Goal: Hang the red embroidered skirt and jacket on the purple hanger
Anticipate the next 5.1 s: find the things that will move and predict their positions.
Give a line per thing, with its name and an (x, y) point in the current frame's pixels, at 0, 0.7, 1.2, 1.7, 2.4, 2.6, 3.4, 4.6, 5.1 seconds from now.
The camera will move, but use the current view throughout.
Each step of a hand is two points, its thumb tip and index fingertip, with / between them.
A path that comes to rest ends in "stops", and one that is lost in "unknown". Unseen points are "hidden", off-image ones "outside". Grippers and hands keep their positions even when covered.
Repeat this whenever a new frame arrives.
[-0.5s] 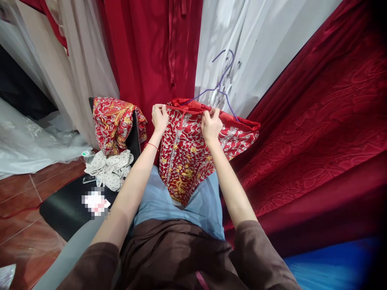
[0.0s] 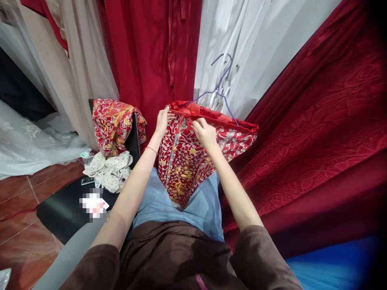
red embroidered skirt: (192, 151) (193, 152) (193, 153) (194, 152) (195, 150) (194, 150) (199, 152) stops
left hand: (171, 105)/(172, 112) (187, 113)/(184, 115) (187, 119)/(184, 118) (189, 117)/(188, 117) (170, 106)/(168, 112) (168, 109)/(167, 111) (177, 107)/(175, 105) (172, 110)/(167, 105) (167, 116)/(168, 119)
right hand: (197, 124)/(193, 123) (193, 117)/(191, 119) (184, 111)/(187, 118) (192, 113)/(188, 119) (205, 121)/(204, 120) (206, 122)/(205, 124) (248, 130)/(248, 130) (254, 114)/(253, 113) (261, 135)/(246, 138)

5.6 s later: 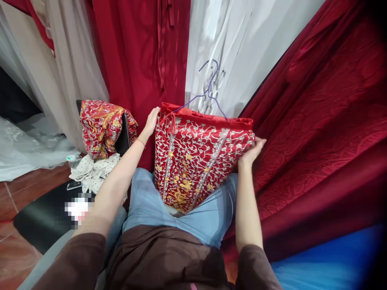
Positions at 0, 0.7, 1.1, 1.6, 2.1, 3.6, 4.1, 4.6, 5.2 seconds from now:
red embroidered skirt: (195, 155) (195, 154) (195, 151) (192, 152) (190, 155) (198, 152) (140, 161) stops
red and gold embroidered jacket: (104, 126) (104, 126) (104, 126) (104, 126) (104, 126) (154, 165) (155, 171) (146, 160) (149, 144)
left hand: (161, 106)/(164, 109) (168, 110)/(166, 111) (167, 104)/(165, 106) (162, 114)/(165, 118) (160, 125)/(159, 127) (155, 136)/(152, 141) (172, 161)/(165, 165) (136, 123)/(126, 135) (122, 117)/(125, 128)
right hand: (263, 137)/(247, 137) (248, 125)/(244, 128) (263, 116)/(255, 122) (243, 123)/(243, 125) (250, 130)/(243, 135) (210, 160)/(230, 158) (167, 147)/(168, 147) (163, 131)/(167, 129) (165, 94)/(166, 94)

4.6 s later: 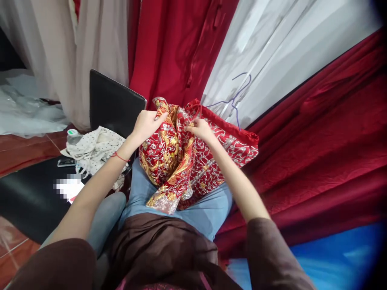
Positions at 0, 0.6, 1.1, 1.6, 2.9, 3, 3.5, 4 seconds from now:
red and gold embroidered jacket: (166, 153) (167, 137) (156, 133) (153, 133) (128, 145) (131, 144) (132, 135) (129, 137)
left hand: (167, 115)/(155, 125) (156, 105)/(154, 117) (135, 94)/(136, 106) (127, 84)/(130, 99) (122, 80)/(120, 92) (121, 86)/(118, 95) (153, 122)/(134, 113) (87, 93)/(83, 99)
right hand: (185, 128)/(188, 127) (190, 91)/(189, 91) (178, 106)/(184, 109) (174, 108)/(176, 112) (159, 111)/(159, 105) (168, 100)/(164, 96) (169, 66)/(168, 66) (172, 103)/(180, 101)

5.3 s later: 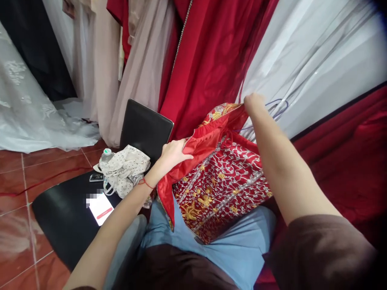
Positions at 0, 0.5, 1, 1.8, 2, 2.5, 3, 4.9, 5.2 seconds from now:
red and gold embroidered jacket: (193, 149) (175, 145) (191, 138) (206, 175) (208, 167) (207, 162) (195, 145) (197, 122) (209, 129)

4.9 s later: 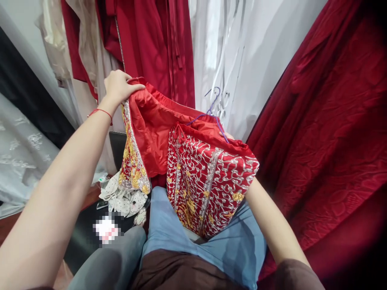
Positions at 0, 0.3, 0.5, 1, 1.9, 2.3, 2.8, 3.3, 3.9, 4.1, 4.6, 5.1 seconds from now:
red and gold embroidered jacket: (151, 133) (166, 134) (170, 131) (178, 133) (218, 129) (226, 138) (209, 133) (225, 142) (227, 145) (226, 142) (207, 164) (201, 162)
left hand: (145, 84)/(131, 85) (158, 99)/(149, 101) (157, 94)/(151, 96) (169, 126)/(162, 118) (171, 116)/(172, 114) (176, 132)/(173, 129) (179, 140)/(173, 143) (219, 134)/(218, 122) (221, 133)/(221, 131) (220, 131)/(222, 129) (220, 131)/(222, 127) (206, 170)/(197, 164)

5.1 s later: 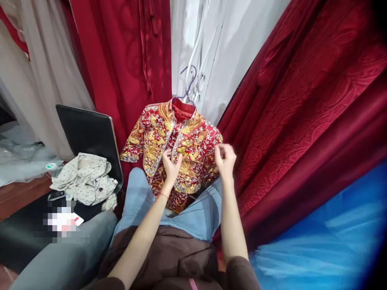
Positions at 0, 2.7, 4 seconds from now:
red and gold embroidered jacket: (175, 145) (184, 146) (185, 146)
left hand: (180, 154)/(172, 147) (168, 173)/(165, 171) (144, 139)/(145, 141)
right hand: (212, 149)/(212, 148) (194, 149)/(198, 138) (187, 175)/(184, 176)

